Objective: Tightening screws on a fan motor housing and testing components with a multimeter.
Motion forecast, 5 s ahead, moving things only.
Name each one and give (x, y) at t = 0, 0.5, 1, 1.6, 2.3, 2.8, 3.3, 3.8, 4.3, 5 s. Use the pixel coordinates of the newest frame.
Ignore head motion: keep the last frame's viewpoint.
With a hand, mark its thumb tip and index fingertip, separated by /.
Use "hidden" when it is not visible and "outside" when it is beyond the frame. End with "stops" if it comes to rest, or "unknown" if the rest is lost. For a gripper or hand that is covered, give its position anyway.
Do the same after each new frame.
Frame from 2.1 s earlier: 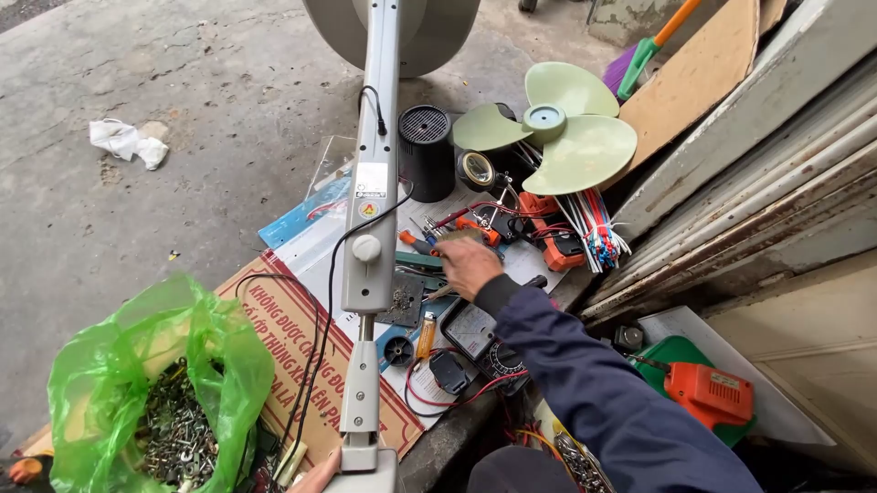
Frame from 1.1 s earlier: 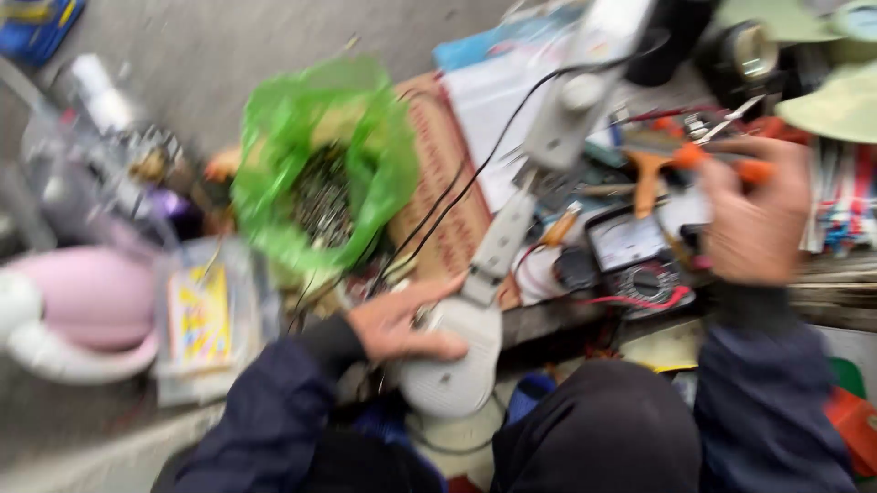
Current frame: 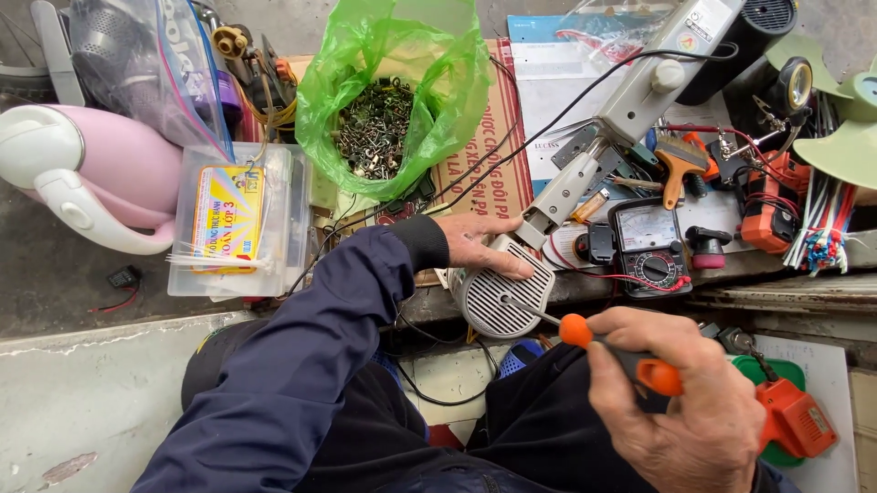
orange and black screwdriver: (586, 336) (537, 338) (536, 329) (532, 327) (525, 340) (546, 322) (543, 331) (549, 322) (557, 321) (567, 325)
left hand: (515, 273)/(514, 226) (516, 270)/(515, 223) (516, 269)/(515, 220) (516, 267)/(513, 218) (518, 262)/(515, 216) (520, 262)/(516, 218) (524, 262)/(520, 216) (528, 258)/(520, 214) (526, 260)/(520, 214) (534, 271)/(530, 220)
right hand: (595, 348)/(633, 333) (543, 386)/(540, 358) (550, 340)/(553, 326) (539, 356)/(546, 308) (533, 338)/(537, 304) (550, 344)/(566, 285) (565, 345)/(554, 302) (560, 312)/(573, 289) (560, 345)/(574, 283) (574, 319)/(599, 289)

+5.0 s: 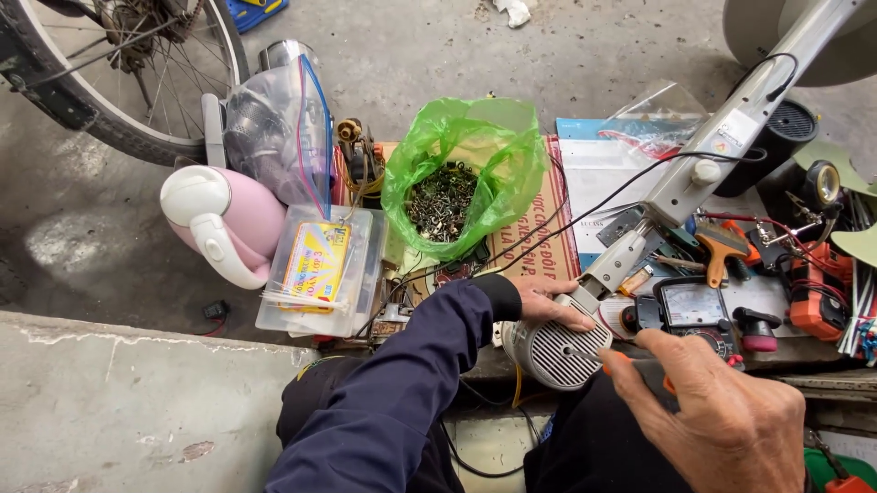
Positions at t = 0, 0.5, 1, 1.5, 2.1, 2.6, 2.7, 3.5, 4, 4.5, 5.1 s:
orange and black screwdriver: (617, 362) (614, 361) (615, 355) (609, 358) (611, 359) (610, 358) (612, 358) (615, 350) (739, 364) (583, 244) (574, 227)
grey vented fan motor cover: (562, 346) (562, 346) (569, 336) (568, 338) (567, 335) (567, 336) (567, 336) (566, 335) (567, 333) stops
left hand: (579, 327)/(572, 288) (575, 325)/(569, 286) (554, 384)/(548, 298) (568, 387)/(560, 296) (565, 386)/(557, 292) (566, 389)/(558, 293) (567, 389)/(558, 293) (563, 385)/(555, 292) (562, 384)/(551, 292) (582, 373)/(539, 286) (576, 360)/(548, 283)
right hand: (621, 364)/(642, 336) (613, 379)/(616, 323) (615, 373)/(623, 326) (613, 370)/(616, 337) (615, 371)/(624, 334) (616, 386)/(615, 332) (619, 367)/(626, 331) (606, 365)/(629, 319) (784, 375)/(811, 352) (590, 262)/(593, 245) (575, 244)/(583, 234)

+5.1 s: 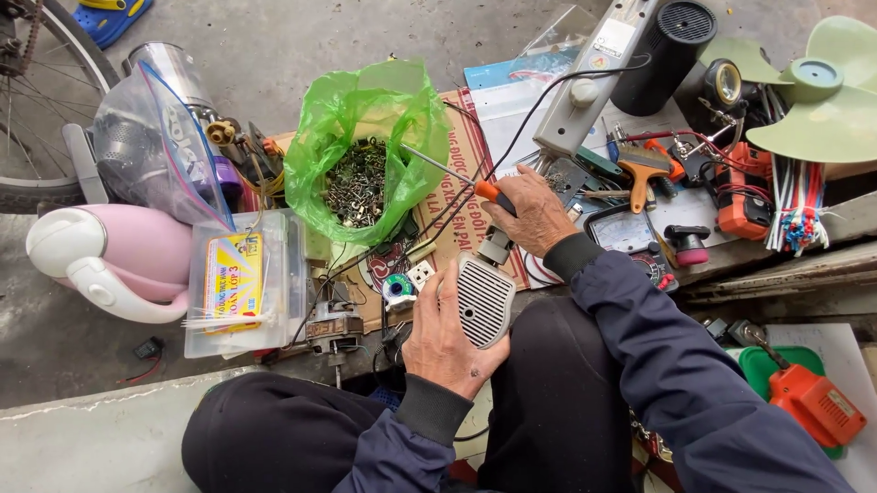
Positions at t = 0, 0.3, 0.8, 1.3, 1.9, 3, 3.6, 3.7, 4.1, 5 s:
orange and black screwdriver: (484, 189) (483, 191) (487, 190) (485, 191) (496, 202) (511, 188) (520, 181) (521, 181) (525, 183) (507, 166)
grey vented fan motor cover: (481, 301) (484, 305) (350, 361) (286, 331) (317, 301) (447, 219) (472, 220) (472, 220) (477, 223) (460, 206)
left hand: (501, 330)/(452, 260) (505, 332)/(453, 260) (391, 412)/(280, 329) (334, 359)/(217, 317) (364, 339)/(277, 298) (404, 204)/(436, 211) (411, 206)/(438, 226) (407, 207)/(434, 227) (424, 245)/(426, 247) (426, 340)/(427, 315)
right hand: (488, 208)/(494, 194) (490, 209)/(496, 199) (494, 209)/(497, 195) (484, 207)/(493, 198) (491, 216)/(489, 202) (496, 199)/(510, 188) (502, 192)/(518, 183) (503, 193)/(520, 184) (504, 193)/(527, 183) (503, 185)/(513, 174)

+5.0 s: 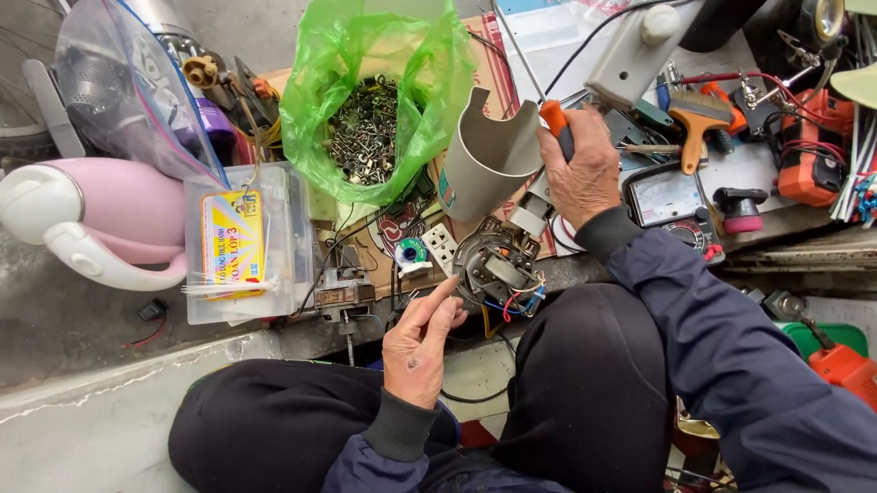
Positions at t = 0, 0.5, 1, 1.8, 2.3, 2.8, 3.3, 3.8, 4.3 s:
left hand: (452, 309)/(454, 282) (497, 292)/(494, 281) (506, 284)/(501, 280) (504, 286)/(496, 271) (505, 288)/(495, 274) (506, 288)/(492, 272) (505, 288)/(495, 274) (503, 286)/(497, 277) (498, 301)/(491, 282)

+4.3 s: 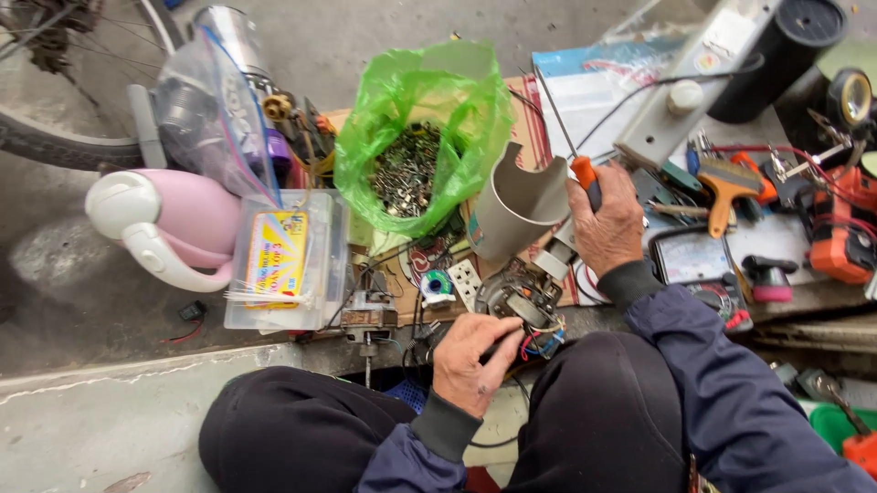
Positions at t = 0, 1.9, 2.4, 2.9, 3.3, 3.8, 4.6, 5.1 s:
orange and black screwdriver: (582, 168) (563, 182) (561, 181) (562, 187) (565, 182) (563, 185) (564, 186) (583, 161)
right hand: (573, 188)/(588, 175) (556, 199)/(565, 184) (553, 199)/(565, 185) (554, 204)/(564, 190) (556, 201)/(567, 183) (554, 201)/(563, 188) (555, 203)/(565, 188) (574, 181)/(588, 169)

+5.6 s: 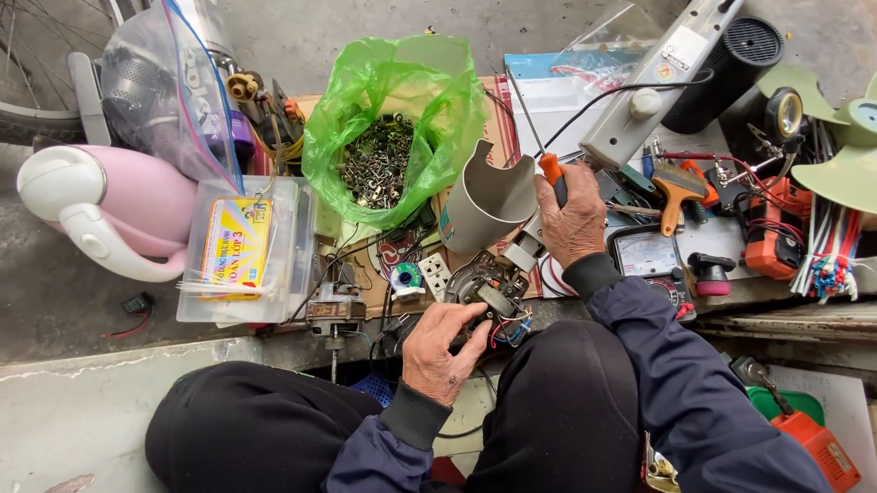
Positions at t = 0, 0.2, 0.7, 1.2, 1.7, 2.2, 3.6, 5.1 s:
left hand: (484, 329)/(480, 305) (486, 326)/(483, 310) (486, 328)/(480, 323) (485, 332)/(479, 327) (485, 337)/(481, 320) (489, 339)/(486, 324) stops

